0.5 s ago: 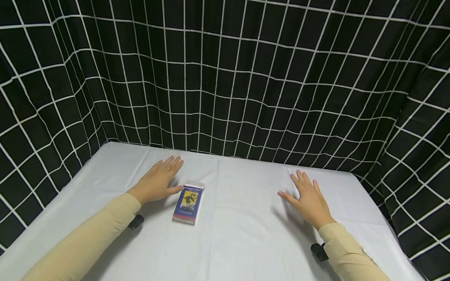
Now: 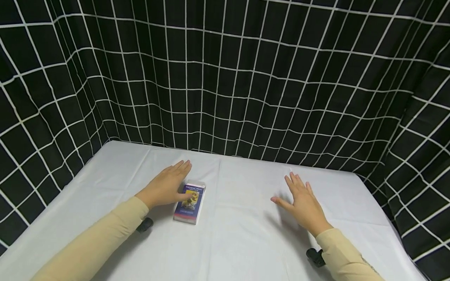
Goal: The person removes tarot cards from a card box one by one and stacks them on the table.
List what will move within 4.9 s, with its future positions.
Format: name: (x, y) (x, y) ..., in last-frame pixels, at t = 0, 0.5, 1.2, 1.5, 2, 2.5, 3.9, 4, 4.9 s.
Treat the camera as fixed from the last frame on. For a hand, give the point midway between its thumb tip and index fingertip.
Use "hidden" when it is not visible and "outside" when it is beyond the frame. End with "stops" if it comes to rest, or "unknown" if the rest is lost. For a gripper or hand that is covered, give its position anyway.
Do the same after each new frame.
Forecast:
left hand: (204, 176) (204, 180) (203, 188) (203, 190) (203, 192) (204, 195) (207, 198) stops
right hand: (283, 183) (277, 187) (271, 192) (270, 196) (270, 201) (265, 200) (257, 198) (256, 197) (248, 194)

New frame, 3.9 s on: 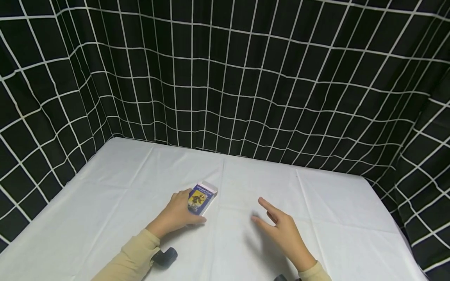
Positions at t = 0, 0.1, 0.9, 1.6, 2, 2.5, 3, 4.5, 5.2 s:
purple tarot card box: (199, 201) (200, 201) (201, 200) (205, 205) (210, 209) (213, 210) (218, 213) (223, 215) (224, 216)
left hand: (210, 198) (210, 199) (211, 198) (213, 202) (219, 204) (223, 205) (230, 205) (233, 208) (234, 209)
right hand: (262, 201) (261, 200) (253, 197) (253, 198) (249, 204) (248, 205) (249, 205) (251, 209) (253, 210)

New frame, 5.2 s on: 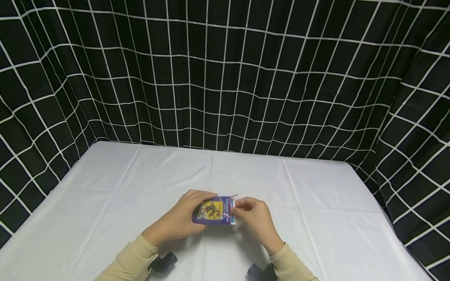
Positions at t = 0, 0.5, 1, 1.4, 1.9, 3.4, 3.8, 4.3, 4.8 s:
purple tarot card box: (212, 211) (210, 208) (208, 207) (207, 206) (205, 204) (206, 205) (204, 203) (202, 201) (205, 199)
tarot card with blue background: (233, 212) (233, 209) (235, 208) (234, 207) (235, 206) (242, 207) stops
left hand: (222, 203) (220, 201) (219, 201) (219, 200) (216, 199) (217, 200) (216, 199) (214, 197) (217, 194)
right hand: (241, 203) (244, 200) (248, 194) (249, 194) (252, 192) (261, 192) (262, 197) (263, 202) (266, 203)

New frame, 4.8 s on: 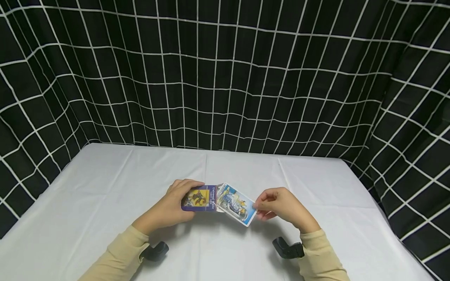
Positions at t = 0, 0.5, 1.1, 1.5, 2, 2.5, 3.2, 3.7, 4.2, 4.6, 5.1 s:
tarot card with blue background: (237, 205) (236, 184) (245, 183) (247, 186) (247, 188) (247, 189) (245, 187) (241, 180) stops
right hand: (261, 201) (263, 196) (263, 193) (264, 195) (264, 197) (264, 199) (264, 199) (266, 191) (257, 186) (248, 187) (242, 187)

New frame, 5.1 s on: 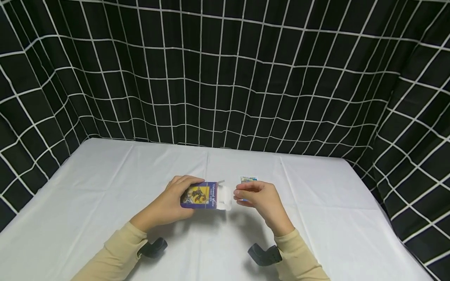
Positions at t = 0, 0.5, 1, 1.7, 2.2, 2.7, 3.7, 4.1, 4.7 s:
purple tarot card box: (200, 195) (204, 199) (205, 200) (206, 202) (206, 201) (204, 197) stops
right hand: (244, 186) (237, 189) (235, 191) (235, 192) (236, 191) (240, 187) (249, 183) (251, 184) (252, 187)

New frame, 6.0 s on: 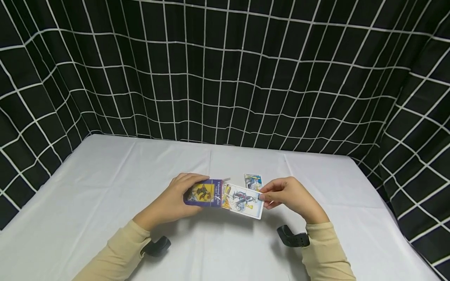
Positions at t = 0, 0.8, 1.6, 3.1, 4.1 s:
white tarot card with knight: (243, 201) (253, 184) (256, 180) (255, 187) (254, 187)
right hand: (266, 192) (277, 187) (271, 188) (270, 195) (270, 197)

